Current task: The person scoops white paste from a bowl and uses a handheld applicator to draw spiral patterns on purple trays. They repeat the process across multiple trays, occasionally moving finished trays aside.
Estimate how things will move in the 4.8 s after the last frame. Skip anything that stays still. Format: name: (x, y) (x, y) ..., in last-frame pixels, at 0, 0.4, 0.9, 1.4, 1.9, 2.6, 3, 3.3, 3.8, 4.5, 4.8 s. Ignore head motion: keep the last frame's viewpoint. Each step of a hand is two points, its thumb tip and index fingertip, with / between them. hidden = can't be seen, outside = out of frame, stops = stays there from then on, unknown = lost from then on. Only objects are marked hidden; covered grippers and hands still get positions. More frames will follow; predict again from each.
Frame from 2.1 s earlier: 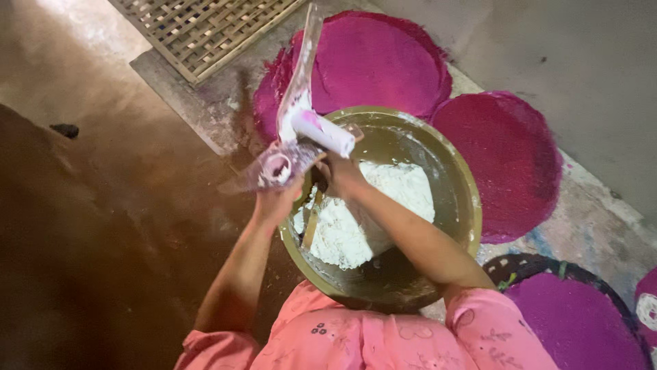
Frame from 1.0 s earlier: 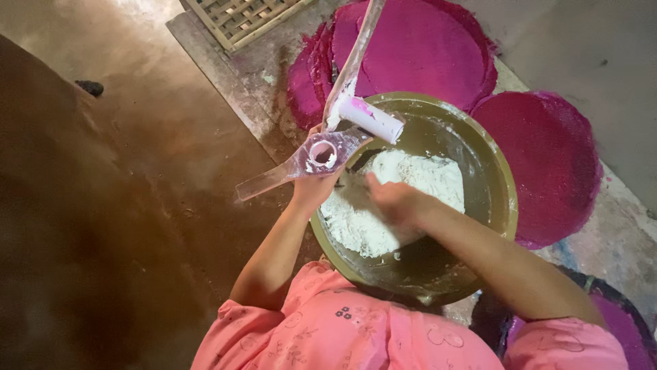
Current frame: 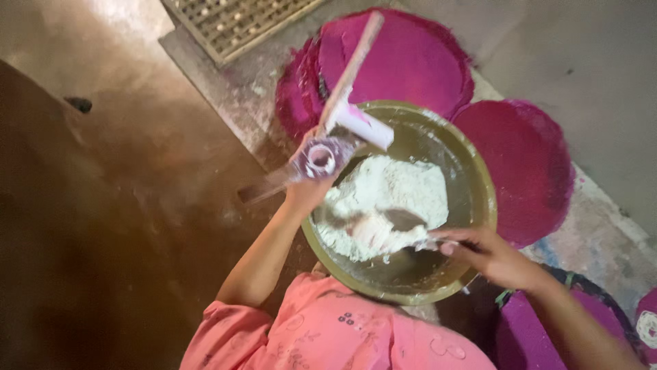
wooden dough press: (325, 147) (380, 188) (368, 181) (357, 175) (353, 168) (344, 130) (350, 132) (348, 152) (363, 126) (387, 174) (490, 279)
flat wooden spatula: (416, 241) (425, 199) (415, 203) (406, 187) (408, 190) (374, 196) (384, 192) (452, 129) (414, 157) (405, 184) (401, 194)
left hand: (346, 162)/(328, 132) (382, 209)/(386, 175) (369, 201)/(378, 161) (369, 186)/(364, 139) (368, 182)/(363, 134) (357, 151)/(350, 120) (358, 147)/(352, 119) (335, 183)/(350, 163) (365, 163)/(370, 148) (365, 218)/(383, 190) (449, 300)/(463, 260)
right hand: (436, 250)/(422, 238) (442, 212)/(440, 201) (463, 230)/(443, 203) (479, 228)/(456, 205) (465, 229)/(444, 196) (392, 218)/(391, 196) (398, 214)/(396, 195) (493, 161)/(493, 140) (417, 170)/(417, 153) (466, 177)/(482, 130) (603, 302)/(612, 221)

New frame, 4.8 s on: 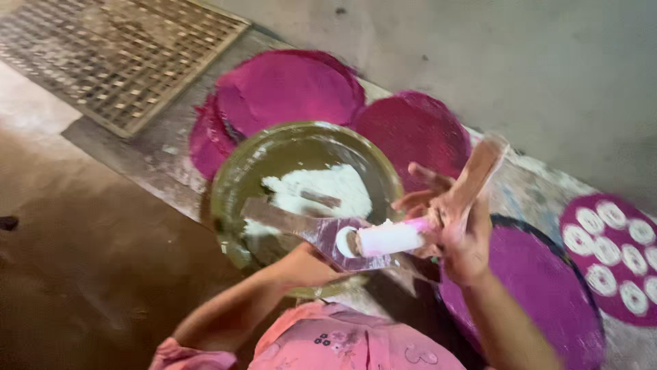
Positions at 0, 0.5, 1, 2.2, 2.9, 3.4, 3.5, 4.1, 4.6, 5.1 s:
wooden dough press: (385, 238) (486, 304) (542, 325) (526, 285) (579, 318) (571, 334) (570, 336) (586, 347) outside outside
white dough spiral: hidden hidden hidden (525, 303) (525, 303) (525, 303) (525, 303) (525, 303) (467, 304) hidden
left hand: (369, 271)/(372, 233) (466, 333)/(491, 307) (471, 227)/(520, 225) (467, 196)/(488, 209) (528, 323)/(543, 283) outside/(609, 361) outside/(615, 364) (542, 339)/(566, 305) (454, 314)/(472, 295) (332, 208)/(338, 205)
right hand: (447, 218)/(444, 156) (514, 347)/(550, 294) (583, 357)/(536, 369) (553, 311)/(547, 341) (609, 353)/(532, 350) (548, 355)/outside (545, 357)/outside outside outside outside

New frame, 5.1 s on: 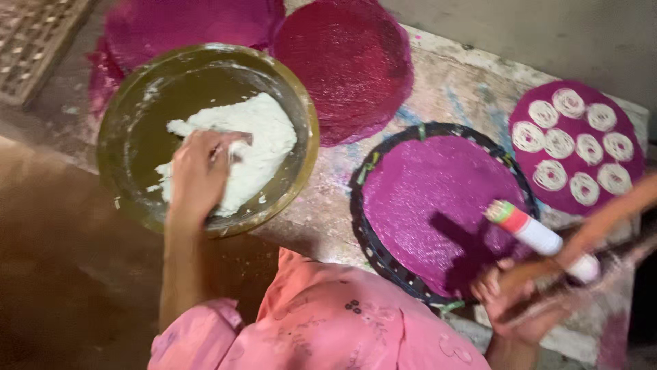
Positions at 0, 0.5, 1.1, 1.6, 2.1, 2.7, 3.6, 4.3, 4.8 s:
wooden dough press: (565, 255) (439, 226) (434, 203) (440, 194) (450, 197) (466, 207) (497, 241) (376, 328) (358, 240)
left hand: (226, 143)/(235, 139) (370, 129)/(411, 134) (367, 127)/(380, 143) (370, 121)/(385, 138) (398, 114)/(404, 134) (409, 165)/(418, 175) (470, 277)/(495, 246) (392, 316)/(386, 302) (308, 236)/(324, 240)
right hand: (589, 299)/(503, 269) (479, 239)/(447, 268) (455, 220)/(468, 256) (465, 211)/(471, 243) (473, 214)/(474, 242) (491, 225)/(473, 251) (488, 266)/(451, 301) (429, 341)/(450, 315) (472, 238)/(466, 236)

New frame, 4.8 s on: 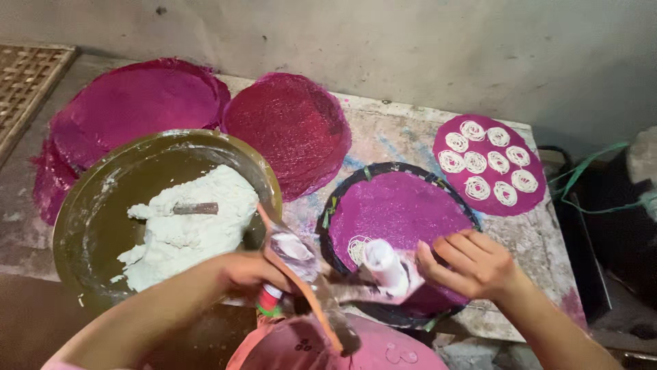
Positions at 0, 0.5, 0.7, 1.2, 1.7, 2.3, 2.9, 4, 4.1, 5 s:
wooden dough press: (334, 277) (341, 276) (338, 275) (317, 248) (267, 256) (222, 271) (151, 280) (87, 205) (79, 191) (17, 194)
white dough spiral: (358, 249) (358, 249) (358, 249) (358, 249) (358, 249) (358, 249) (358, 249) (358, 249) (358, 249) (378, 250)
left hand: (287, 288)/(303, 289) (312, 306)/(329, 306) (309, 303)/(320, 300) (317, 296)/(324, 279) (247, 251)/(247, 214) (217, 269)/(203, 259) (141, 283)/(130, 269) (115, 235)/(120, 219) (80, 234)/(110, 204) (17, 205)/(58, 175)
right hand: (426, 250)/(420, 249) (399, 296)/(397, 304) (400, 286)/(377, 310) (401, 288)/(370, 285) (419, 248)/(422, 231) (379, 235)/(373, 222) (215, 219)/(220, 222) (332, 214)/(325, 203) (367, 225)/(376, 206) (374, 257)/(378, 237)

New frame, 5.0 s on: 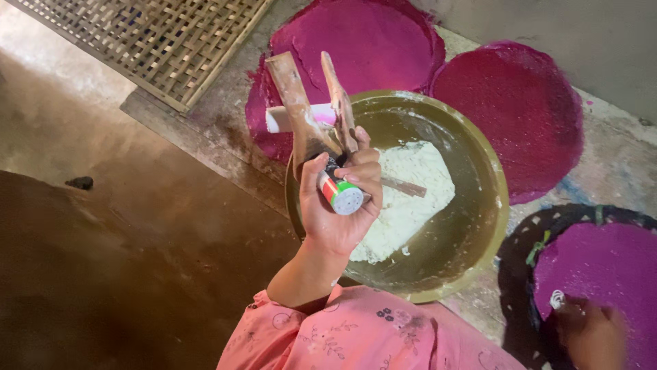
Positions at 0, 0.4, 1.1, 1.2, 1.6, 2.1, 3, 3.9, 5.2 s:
wooden dough press: (320, 144) (355, 151) (368, 190) (347, 184) (301, 170) (303, 161) (346, 168) (332, 137) (332, 146)
flat wooden spatula: (402, 186) (402, 186) (392, 180) (390, 179) (384, 176) (420, 198) (374, 187) (398, 182) (364, 167)
white dough spiral: (558, 300) (591, 323) (379, 216) (344, 205) (298, 195) (308, 179) hidden hidden hidden
left hand: (320, 157)/(356, 135) (364, 172)/(389, 149) (386, 207)/(370, 165) (360, 204)/(338, 165) (320, 190)/(303, 165) (303, 168)/(283, 140) (352, 191)/(349, 175) (326, 143)/(311, 116) (339, 162)/(328, 139)
right hand: (552, 306)/(566, 287) (589, 328)/(597, 308) (432, 246)/(392, 219) (445, 218)/(415, 186) (391, 185)/(386, 169) (432, 199)/(423, 203) (440, 217)/(423, 197) (416, 197)/(405, 180) (387, 194)/(370, 163)

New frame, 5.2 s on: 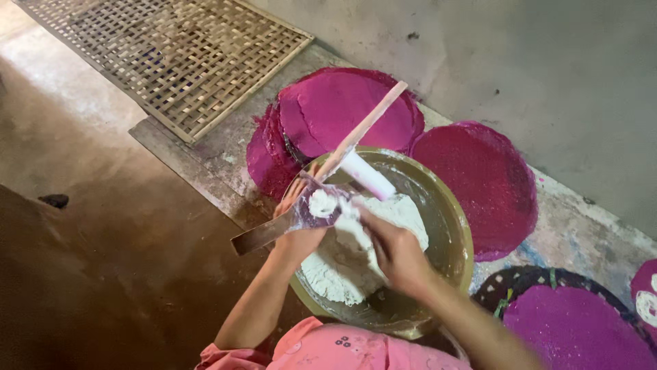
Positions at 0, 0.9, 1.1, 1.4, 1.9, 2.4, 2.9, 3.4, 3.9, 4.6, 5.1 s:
wooden dough press: (323, 187) (343, 199) (455, 290) outside outside outside outside (610, 368) (607, 356) (598, 334) (590, 317)
flat wooden spatula: (351, 206) (347, 263) stops
left hand: (328, 202)/(321, 180) (342, 236)/(350, 220) (423, 324)/(439, 291) outside outside (538, 289)/(552, 297) (526, 270)/(539, 283) (547, 270)/(565, 281) (536, 322)/(524, 322) (523, 233)/(549, 257) (522, 224)/(546, 247)
right hand: (369, 233)/(356, 204) (400, 226)/(389, 182) (563, 265)/(489, 209) outside outside outside outside outside outside (632, 369)/outside (620, 350)/outside

